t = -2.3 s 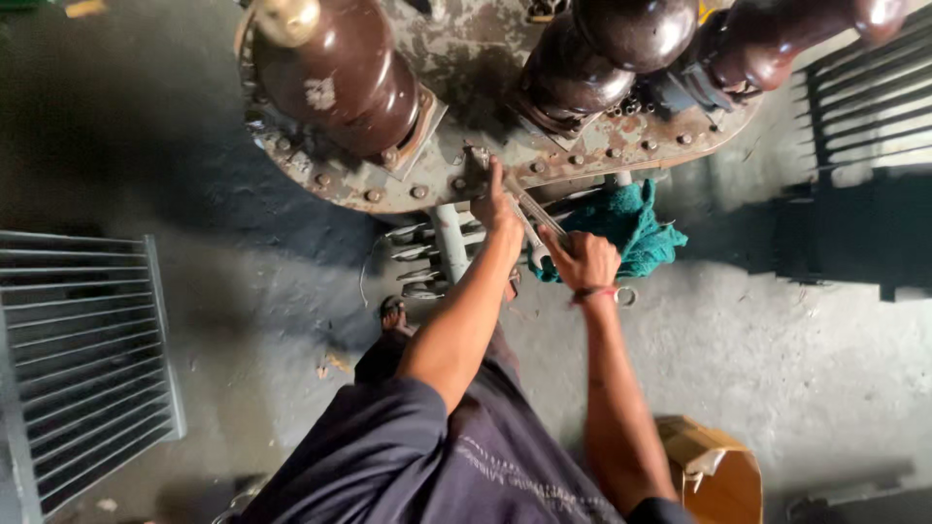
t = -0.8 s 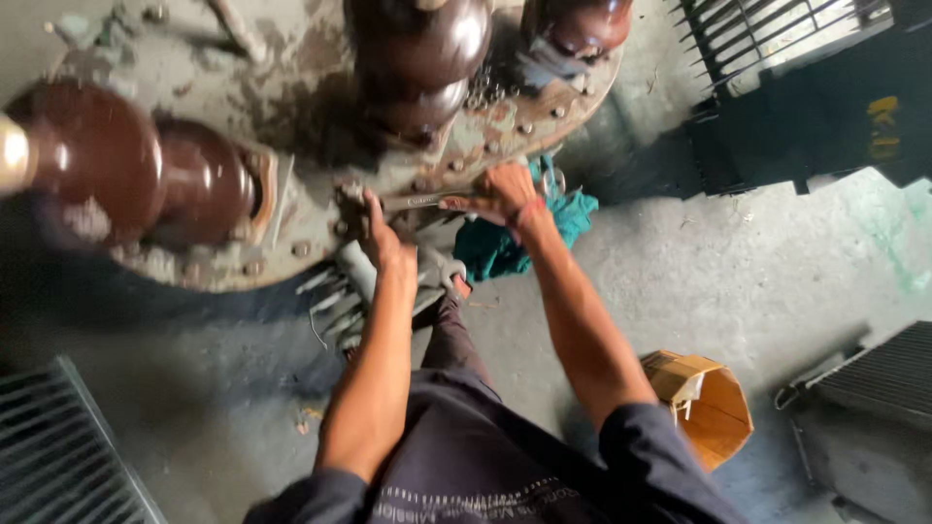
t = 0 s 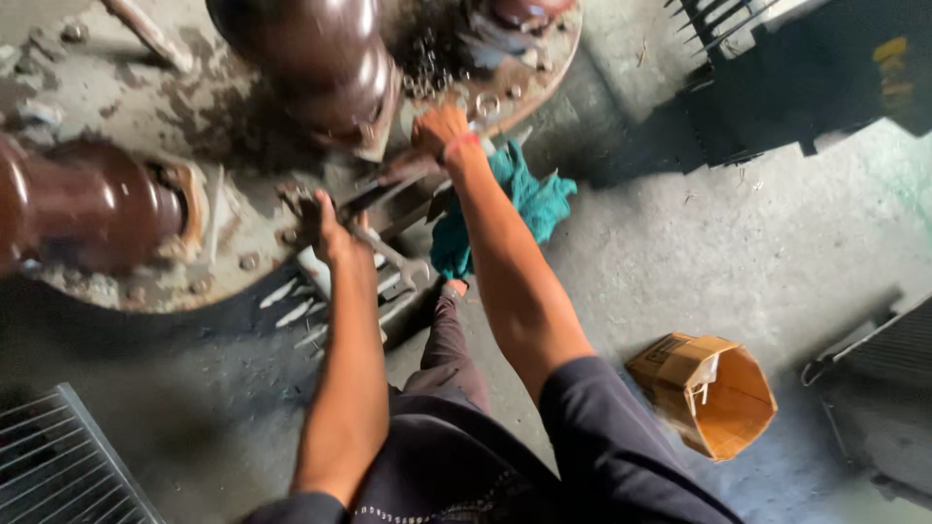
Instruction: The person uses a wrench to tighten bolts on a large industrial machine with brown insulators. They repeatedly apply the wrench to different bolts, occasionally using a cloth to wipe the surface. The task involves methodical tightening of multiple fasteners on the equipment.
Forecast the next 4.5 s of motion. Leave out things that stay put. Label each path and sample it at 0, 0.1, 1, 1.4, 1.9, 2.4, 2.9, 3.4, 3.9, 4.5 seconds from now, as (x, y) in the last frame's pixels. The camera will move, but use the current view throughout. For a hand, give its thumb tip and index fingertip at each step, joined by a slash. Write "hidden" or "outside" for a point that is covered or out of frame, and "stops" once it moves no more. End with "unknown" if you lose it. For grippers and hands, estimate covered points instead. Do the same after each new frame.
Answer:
long silver ring spanner: (400, 170) (402, 156) (429, 181) (414, 197) (484, 196) (508, 174) (496, 128) (514, 195) (551, 186) (537, 178)
silver open-ended wrench: (376, 245) (374, 234) (394, 234) (377, 265) (418, 202) (418, 214) (448, 203) (505, 216) (543, 202) (533, 199)
left hand: (314, 190)/(328, 194) (310, 174)/(326, 180) (333, 173)/(338, 188) (359, 221)/(357, 221) (362, 190)/(376, 179) (373, 187)/(391, 181) (406, 160)/(414, 157) (480, 177)/(488, 172) (418, 103)/(404, 86) (483, 162)/(481, 163)
right hand: (383, 163)/(423, 134) (380, 157)/(418, 126) (402, 196)/(456, 188) (404, 223)/(439, 206) (462, 201)/(492, 202) (498, 153)/(525, 167) (491, 145)/(525, 147) (510, 220)/(523, 216) (540, 216)/(557, 217) (535, 214)/(553, 211)

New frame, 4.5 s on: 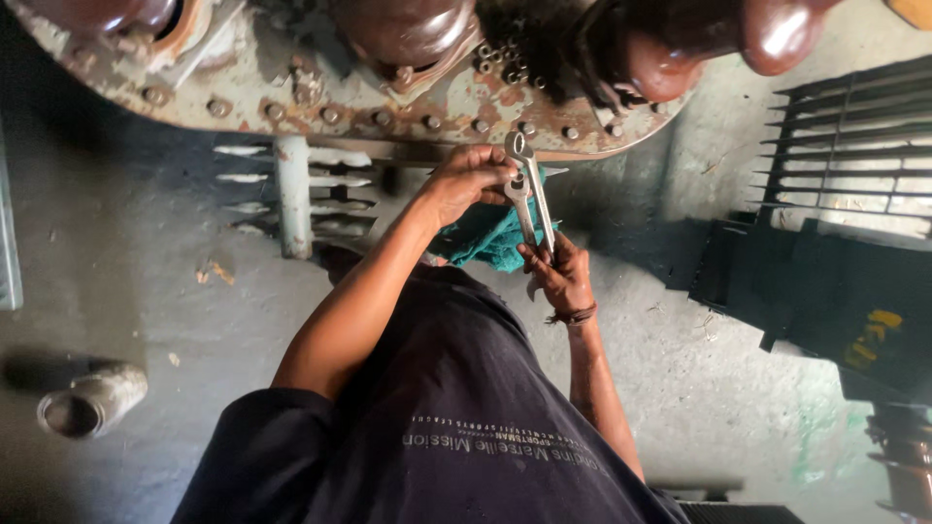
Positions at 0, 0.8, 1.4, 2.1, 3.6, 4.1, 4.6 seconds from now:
long silver ring spanner: (545, 223) (531, 247) (525, 253) (531, 255) (553, 246) (534, 245) (492, 247)
silver open-ended wrench: (529, 237) (524, 264) (515, 273) (526, 279) (543, 264) (529, 260) (488, 258)
left hand: (511, 174)/(510, 173) (487, 213)/(485, 201) (493, 209)/(497, 207) (338, 75)/(340, 74) (514, 199)/(515, 191) (494, 216)/(502, 212) (469, 209)/(475, 207)
right hand: (520, 250)/(537, 259) (516, 278)/(532, 278) (502, 282)/(516, 282) (511, 285)/(522, 287) (533, 277)/(553, 284) (518, 275)/(546, 282) (488, 268)/(508, 274)

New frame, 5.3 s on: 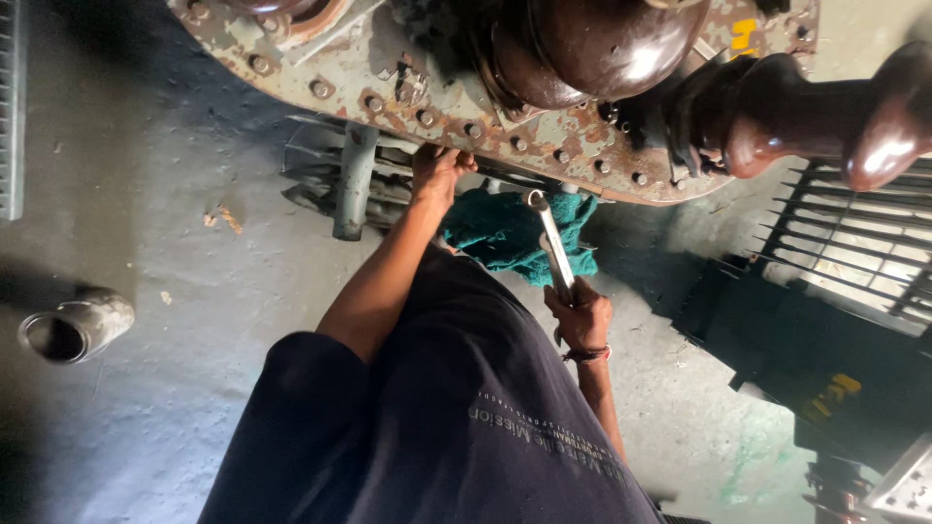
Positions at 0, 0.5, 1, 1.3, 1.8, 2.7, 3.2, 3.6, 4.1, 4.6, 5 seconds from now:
long silver ring spanner: (564, 272) (578, 287) (591, 262) (598, 259) (603, 275) (610, 264) (615, 262) (617, 266) (618, 266) (577, 224) (581, 242)
silver open-ended wrench: (556, 282) (570, 296) (587, 275) (597, 271) (599, 284) (603, 273) (612, 273) (614, 279) (613, 279) (571, 241) (492, 200)
left hand: (471, 139)/(471, 144) (510, 156)/(514, 150) (502, 131)/(498, 119) (497, 120)/(496, 108) (492, 109)/(497, 115) (502, 118)/(506, 109) (501, 115)/(498, 105) (500, 115)/(495, 115) (500, 110)/(503, 105) (548, 200)/(561, 197) (492, 153)/(494, 144)
right hand: (547, 291)/(562, 298) (559, 299)/(576, 315) (576, 287)/(589, 288) (589, 282)/(603, 281) (596, 293)/(611, 291) (599, 286)/(615, 289) (605, 285)/(617, 286) (606, 291)/(620, 295) (603, 287)/(622, 294) (567, 266)/(577, 262) (552, 261)/(568, 273)

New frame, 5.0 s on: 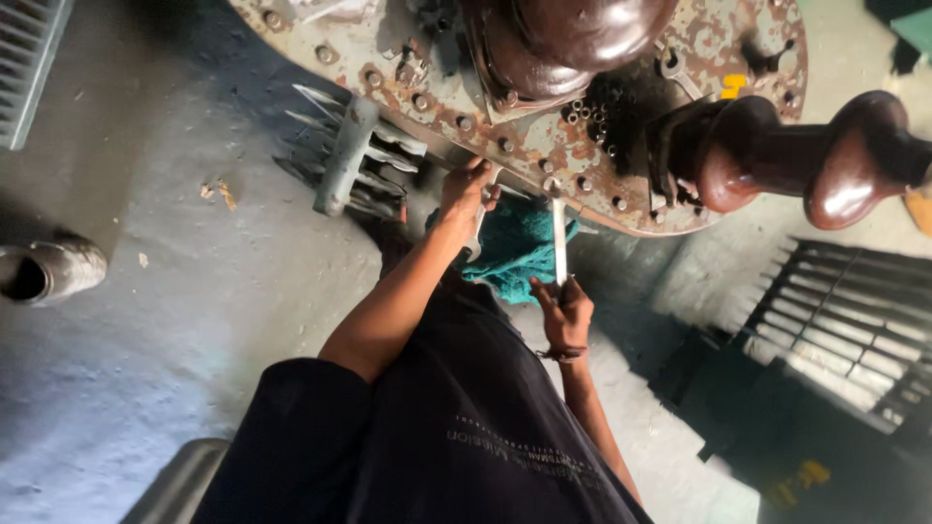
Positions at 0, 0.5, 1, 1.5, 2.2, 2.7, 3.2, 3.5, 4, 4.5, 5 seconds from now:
long silver ring spanner: (561, 266) (546, 285) (555, 276) (552, 240) (580, 225) (508, 228) (559, 224) (512, 217) (582, 212) (537, 225) (513, 222)
silver open-ended wrench: (482, 214) (500, 225) (486, 228) (491, 224) (489, 225) (489, 221) (496, 216) stops
left hand: (489, 167)/(494, 160) (504, 181)/(504, 179) (498, 170)/(505, 172) (523, 149)/(508, 147) (522, 143)/(510, 142) (527, 139)/(511, 131) (532, 132)/(517, 143) (530, 133)/(517, 139) (528, 135)/(520, 139) (527, 134)/(513, 128) (529, 131)/(515, 130)
right hand: (529, 281)/(544, 296) (547, 296)/(537, 308) (562, 263)/(554, 278) (553, 224)/(565, 248) (544, 207)/(559, 219) (537, 194)/(537, 218) (529, 192)/(553, 227) (534, 186)/(541, 183) (533, 186)/(534, 187) (536, 184)/(534, 191) (529, 189)/(525, 202)

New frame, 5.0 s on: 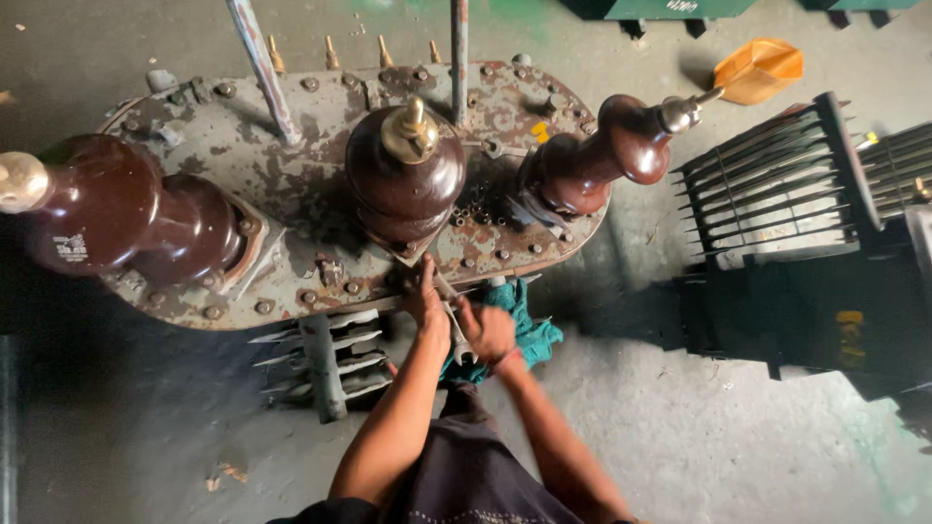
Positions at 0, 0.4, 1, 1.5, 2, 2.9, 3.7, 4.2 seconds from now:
long silver ring spanner: (469, 320) (466, 323) (508, 270) (505, 260) (507, 265) (484, 309) (506, 263) (489, 312)
right hand: (461, 290)/(467, 299) (462, 294)/(467, 308) (469, 278)/(489, 290) (467, 275)/(490, 283) (465, 280)/(496, 290) (466, 285)/(481, 304) (466, 273)/(506, 282) (468, 304)/(491, 314)

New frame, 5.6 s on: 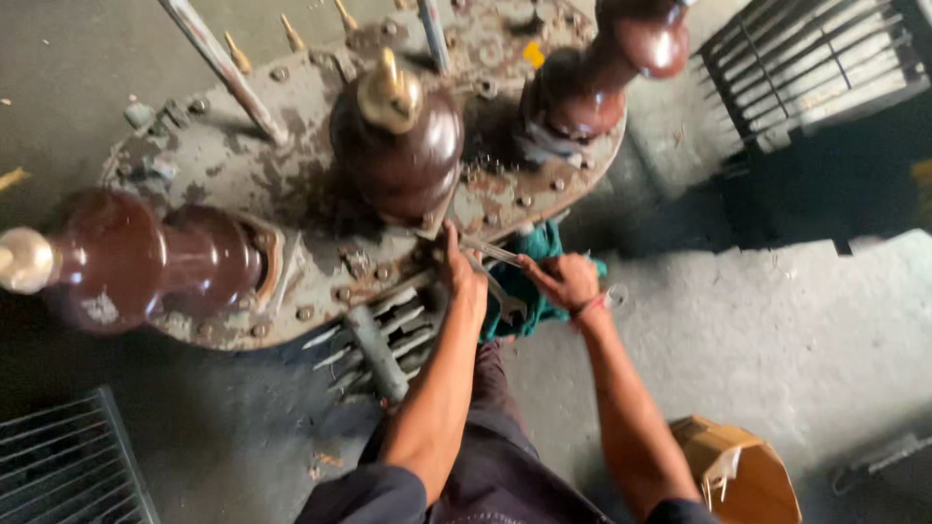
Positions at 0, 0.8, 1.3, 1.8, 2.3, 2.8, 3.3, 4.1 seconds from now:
long silver ring spanner: (529, 265) (510, 296) (517, 212) (524, 230) (511, 283) (516, 217) (523, 222) (533, 255)
left hand: (444, 214)/(446, 214) (449, 199)/(454, 204) (440, 225)/(443, 226) (439, 221)/(442, 227) (436, 194)/(447, 197) (440, 234)/(436, 235) (442, 227)/(437, 232) (447, 204)/(447, 219)
right hand: (520, 255)/(548, 275) (513, 255)/(534, 285) (504, 234)/(551, 225) (509, 232)/(552, 232) (513, 257)/(531, 283) (507, 232)/(546, 224) (506, 213)/(550, 213) (522, 229)/(557, 250)

